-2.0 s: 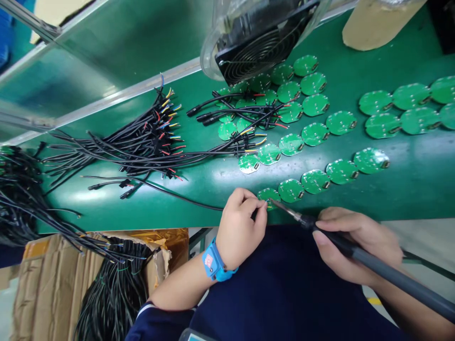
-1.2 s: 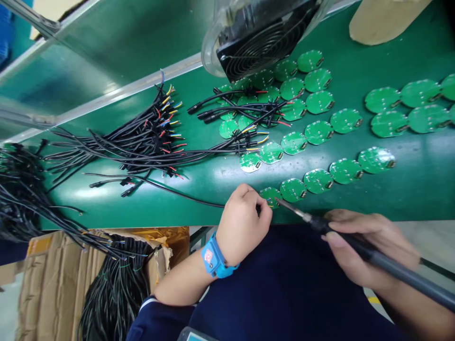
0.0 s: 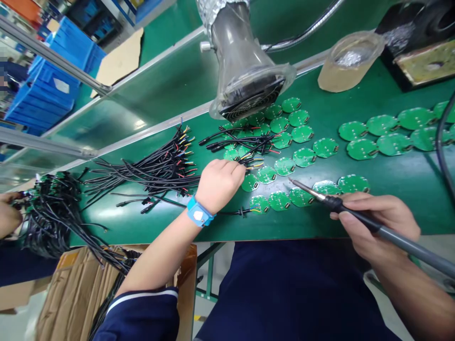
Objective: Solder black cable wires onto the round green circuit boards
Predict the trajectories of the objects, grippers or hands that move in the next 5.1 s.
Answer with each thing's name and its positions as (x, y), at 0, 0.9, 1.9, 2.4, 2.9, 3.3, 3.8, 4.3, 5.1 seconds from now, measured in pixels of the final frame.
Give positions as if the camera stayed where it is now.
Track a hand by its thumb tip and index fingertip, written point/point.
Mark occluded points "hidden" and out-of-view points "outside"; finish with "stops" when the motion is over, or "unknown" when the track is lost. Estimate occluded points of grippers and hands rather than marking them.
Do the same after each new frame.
soldering iron: (377, 228) (359, 268) (354, 269) (351, 270) (347, 257) (350, 261) (391, 258) (413, 279) (391, 264)
long black cable: (181, 180) (198, 198) (200, 201) stops
long black cable: hidden hidden hidden hidden hidden hidden (191, 183) (221, 187) (225, 188)
left hand: (244, 174)/(242, 174) (277, 207)/(275, 210) (277, 207)/(273, 209) (276, 204)/(273, 207) (276, 203)/(277, 205) (274, 201)/(274, 207) (261, 178)/(259, 174) (296, 207)/(296, 204) (297, 203)/(298, 204)
right hand: (336, 213)/(348, 208) (320, 241)/(321, 243) unknown

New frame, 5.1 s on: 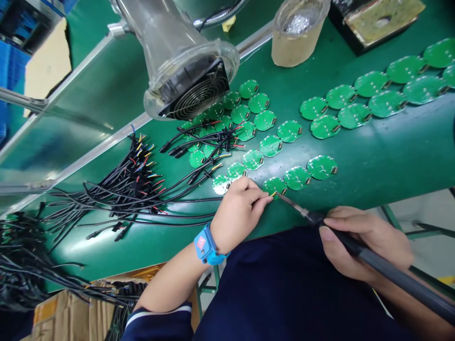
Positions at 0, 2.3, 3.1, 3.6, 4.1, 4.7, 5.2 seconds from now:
soldering iron: (363, 252) hidden (368, 258) (375, 259) (393, 242) (428, 253) (432, 257)
long black cable: (192, 200) (193, 202) (192, 201) (194, 200) (187, 202) (203, 205) (203, 205)
long black cable: hidden hidden hidden hidden hidden (149, 201) (208, 197)
left hand: (270, 199)/(273, 199) (269, 194)/(268, 198) (270, 202)/(275, 200) (269, 203)/(273, 199) (253, 194)/(252, 186) (214, 171)/(217, 165) (291, 187)/(288, 185)

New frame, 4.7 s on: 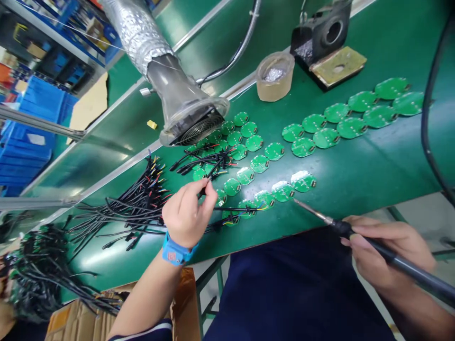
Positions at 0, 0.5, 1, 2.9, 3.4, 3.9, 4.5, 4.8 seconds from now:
soldering iron: (391, 258) (396, 261) (381, 252) (361, 243) (393, 239) (389, 229) (431, 242) (428, 249)
long black cable: (160, 210) (203, 210) (207, 210) (206, 211) (207, 210) (215, 211) stops
long black cable: hidden hidden hidden hidden hidden (164, 208) (188, 208) (227, 203)
left hand: (210, 186)/(212, 182) (277, 199)/(276, 197) (283, 199)/(279, 206) (280, 196)/(278, 200) (280, 194)/(277, 200) (224, 175)/(224, 173) (262, 183)/(257, 184) (304, 188)/(303, 190)
right hand: (347, 238)/(358, 233) (347, 239)/(358, 234) (336, 230)/(342, 225) (320, 221)/(326, 216) (340, 218)/(348, 214) (349, 216)/(362, 216) (377, 220)/(390, 214) (372, 225)/(383, 219)

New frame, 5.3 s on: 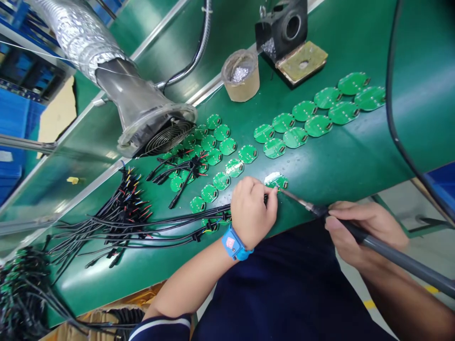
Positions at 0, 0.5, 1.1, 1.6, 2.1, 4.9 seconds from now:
soldering iron: (370, 241) (370, 249) (352, 244) (360, 233) (357, 231) hidden
left hand: (275, 190)/(270, 195) (276, 191)/(270, 196) (275, 190)/(270, 198) (273, 190)/(270, 195) (271, 187)/(269, 196) (104, 232)/(114, 228)
right hand: (325, 221)/(334, 217) (327, 223)/(332, 220) (315, 219)/(322, 217) (316, 213)/(323, 210) (316, 212)/(322, 208) unknown

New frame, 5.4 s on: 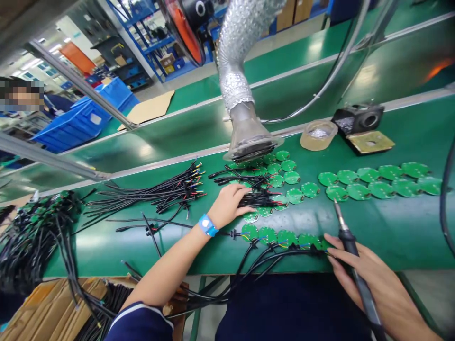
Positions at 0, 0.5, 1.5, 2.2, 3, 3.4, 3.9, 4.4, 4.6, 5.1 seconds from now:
soldering iron: (359, 279) (384, 275) (321, 242) (320, 240) (315, 241) (317, 239) (356, 240) (356, 238) (353, 237) (341, 239)
bunch of short black cables: (255, 199) (256, 200) (250, 188) stops
short black cable with connector: hidden hidden hidden hidden hidden hidden (248, 213) (260, 207) (243, 218) (239, 222)
left hand: (256, 212)/(253, 191) (270, 190)/(269, 185) (254, 233)/(255, 236) (255, 233)/(254, 236) (254, 231)/(254, 236) (253, 232)/(252, 238) (263, 215)/(264, 214) (263, 196)/(265, 194) (273, 225)/(272, 228) (272, 230)/(270, 232)
right hand: (335, 263)/(329, 249) (352, 250)/(362, 225) (298, 236)/(296, 236) (300, 237)/(298, 235) (294, 239)/(292, 234) (299, 237)/(295, 233) (329, 231)/(330, 230) (328, 230)/(330, 231) (323, 231)/(325, 231) (315, 235)/(315, 233)

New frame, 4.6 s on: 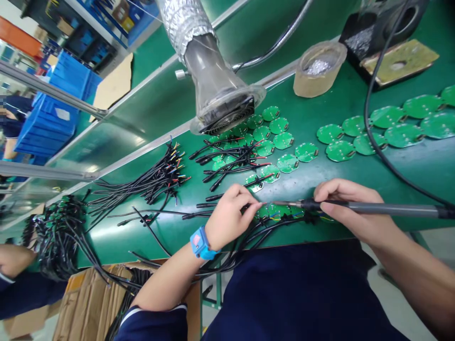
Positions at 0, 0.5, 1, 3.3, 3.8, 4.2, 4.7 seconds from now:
soldering iron: (354, 207) (339, 210) (348, 205) (383, 206) (383, 207) (381, 208) (379, 209)
short black cable with connector: (238, 189) (238, 189) (238, 189) (236, 204) stops
left hand: (259, 204)/(259, 206) (260, 208)/(258, 210) (259, 207)/(258, 209) (283, 211)/(283, 214) stops
right hand: (318, 202)/(320, 202) (308, 208)/(308, 206) (316, 202)/(316, 202) (340, 202)/(345, 204) (339, 204)/(343, 207) unknown

